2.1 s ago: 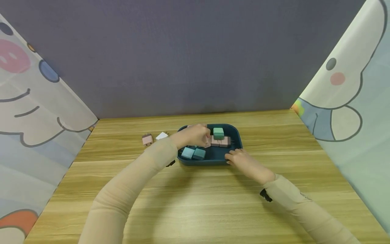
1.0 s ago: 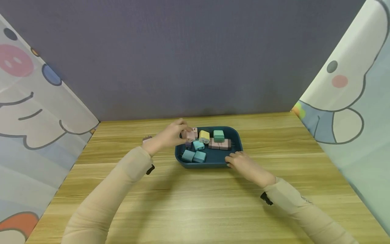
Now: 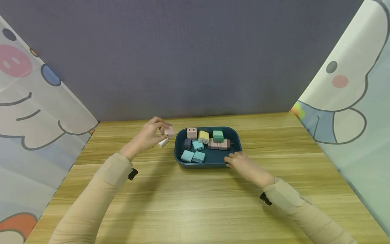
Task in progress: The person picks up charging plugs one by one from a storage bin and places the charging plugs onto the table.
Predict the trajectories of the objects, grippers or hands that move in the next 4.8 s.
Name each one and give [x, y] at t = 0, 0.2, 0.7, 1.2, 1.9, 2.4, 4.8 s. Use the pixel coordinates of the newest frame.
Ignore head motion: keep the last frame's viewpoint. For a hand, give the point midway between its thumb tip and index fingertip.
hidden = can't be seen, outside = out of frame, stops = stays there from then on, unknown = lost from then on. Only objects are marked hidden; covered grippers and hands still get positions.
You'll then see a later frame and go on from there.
pink charging plug: [169, 131] [165, 131] [156, 130] [146, 131] [135, 134] [133, 137] [133, 146]
left hand: [166, 133] [163, 132] [151, 131] [140, 132] [129, 136] [126, 138] [127, 149]

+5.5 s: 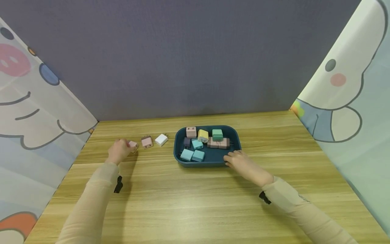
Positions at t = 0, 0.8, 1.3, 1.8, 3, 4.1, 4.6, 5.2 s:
left hand: [126, 150] [136, 141] [147, 136] [159, 132] [194, 125] [220, 130] [223, 132] [225, 134]

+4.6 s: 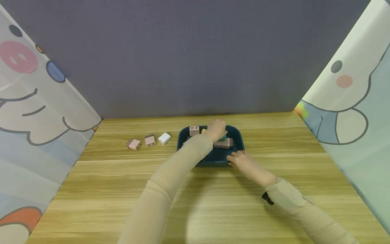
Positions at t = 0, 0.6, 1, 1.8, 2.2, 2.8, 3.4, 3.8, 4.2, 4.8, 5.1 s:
green charging plug: [223, 138] hidden hidden hidden hidden [225, 135] [222, 133] [218, 131] [212, 129] [196, 127] [188, 127]
left hand: [226, 132] [228, 133] [229, 134] [227, 136] [226, 138] [227, 136] [224, 135] [220, 134] [214, 133] [198, 130] [189, 131]

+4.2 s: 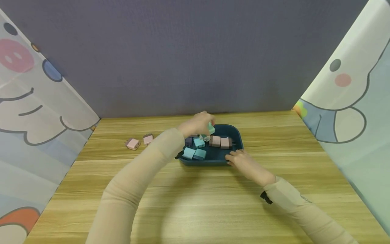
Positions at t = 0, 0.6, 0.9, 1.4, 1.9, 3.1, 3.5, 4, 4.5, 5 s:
green charging plug: [211, 128] [194, 126] [187, 127] [178, 128] [171, 130] [167, 139] [167, 142] [167, 145] [167, 147] [167, 149]
left hand: [213, 132] [196, 129] [187, 130] [178, 131] [170, 133] [166, 142] [166, 145] [166, 148] stops

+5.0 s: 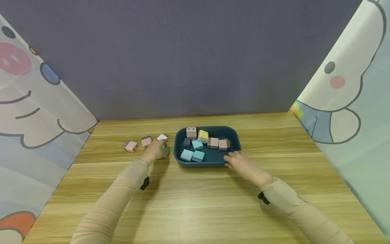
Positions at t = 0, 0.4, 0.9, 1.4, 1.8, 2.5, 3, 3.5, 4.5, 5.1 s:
left hand: [165, 152] [164, 152] [164, 152] [163, 147] [168, 138] [182, 131] [187, 127] [191, 127] [197, 130] [197, 131]

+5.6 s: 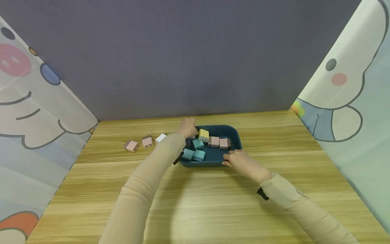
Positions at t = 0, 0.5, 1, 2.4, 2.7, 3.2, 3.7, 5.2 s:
pink charging plug: hidden [192, 136] [191, 134] [183, 129] [179, 128] [169, 128] [160, 130] [147, 145]
left hand: [195, 131] [192, 132] [191, 132] [181, 127] [177, 126] [165, 127] [157, 130] [143, 148]

